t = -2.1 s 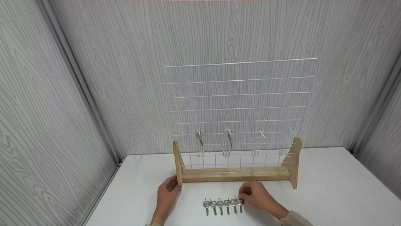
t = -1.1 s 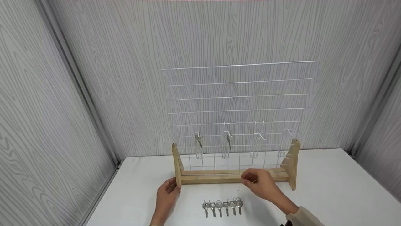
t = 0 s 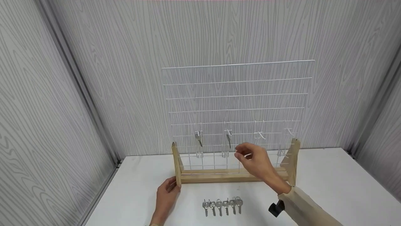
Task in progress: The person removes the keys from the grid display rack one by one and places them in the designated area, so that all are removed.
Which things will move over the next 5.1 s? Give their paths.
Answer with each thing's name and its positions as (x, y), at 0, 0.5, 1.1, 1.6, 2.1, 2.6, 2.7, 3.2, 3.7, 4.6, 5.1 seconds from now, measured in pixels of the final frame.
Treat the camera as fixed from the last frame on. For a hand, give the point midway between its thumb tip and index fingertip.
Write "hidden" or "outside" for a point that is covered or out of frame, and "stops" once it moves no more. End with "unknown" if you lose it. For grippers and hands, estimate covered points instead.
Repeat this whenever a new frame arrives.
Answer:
silver key with ring: (229, 139) (229, 139) (229, 139) (229, 140) (230, 140) (231, 141) (231, 141) (234, 142) (239, 147) (244, 158) (247, 162)
right hand: (232, 149) (232, 139) (229, 132) (227, 131) (228, 131) (229, 132) (229, 132) (233, 133) (238, 138) (243, 150) (245, 153)

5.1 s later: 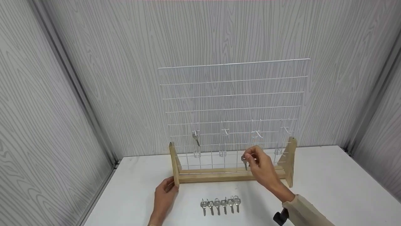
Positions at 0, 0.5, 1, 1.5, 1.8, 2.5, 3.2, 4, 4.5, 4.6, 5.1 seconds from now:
silver key with ring: (244, 161) (243, 168) (244, 178) (244, 186) (244, 193) (244, 201) (244, 202) stops
right hand: (242, 152) (242, 158) (241, 167) (241, 175) (240, 181) (241, 189) (240, 192) (240, 183) (236, 173) (234, 170) (225, 155)

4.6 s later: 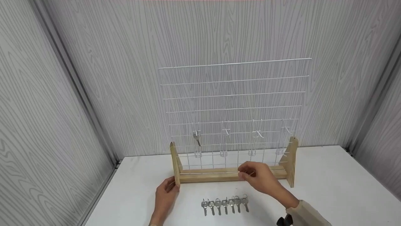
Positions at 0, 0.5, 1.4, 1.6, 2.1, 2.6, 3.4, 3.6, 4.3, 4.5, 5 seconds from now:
right hand: (235, 170) (226, 155) (204, 139) (200, 136) (196, 130) (194, 128) (194, 129) (194, 130) (196, 131) (196, 131) (198, 134)

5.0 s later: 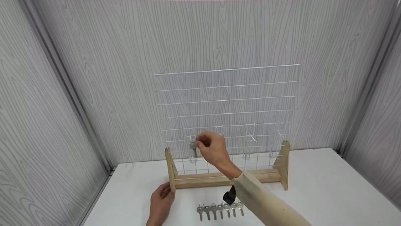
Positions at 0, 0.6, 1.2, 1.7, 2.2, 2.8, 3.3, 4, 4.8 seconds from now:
silver key with ring: (194, 148) (204, 153) (218, 159) (227, 165) (236, 172) (242, 182) (245, 191) (247, 199) (247, 205)
right hand: (193, 139) (203, 143) (217, 148) (226, 155) (234, 162) (240, 172) (244, 180) (245, 189) (245, 194)

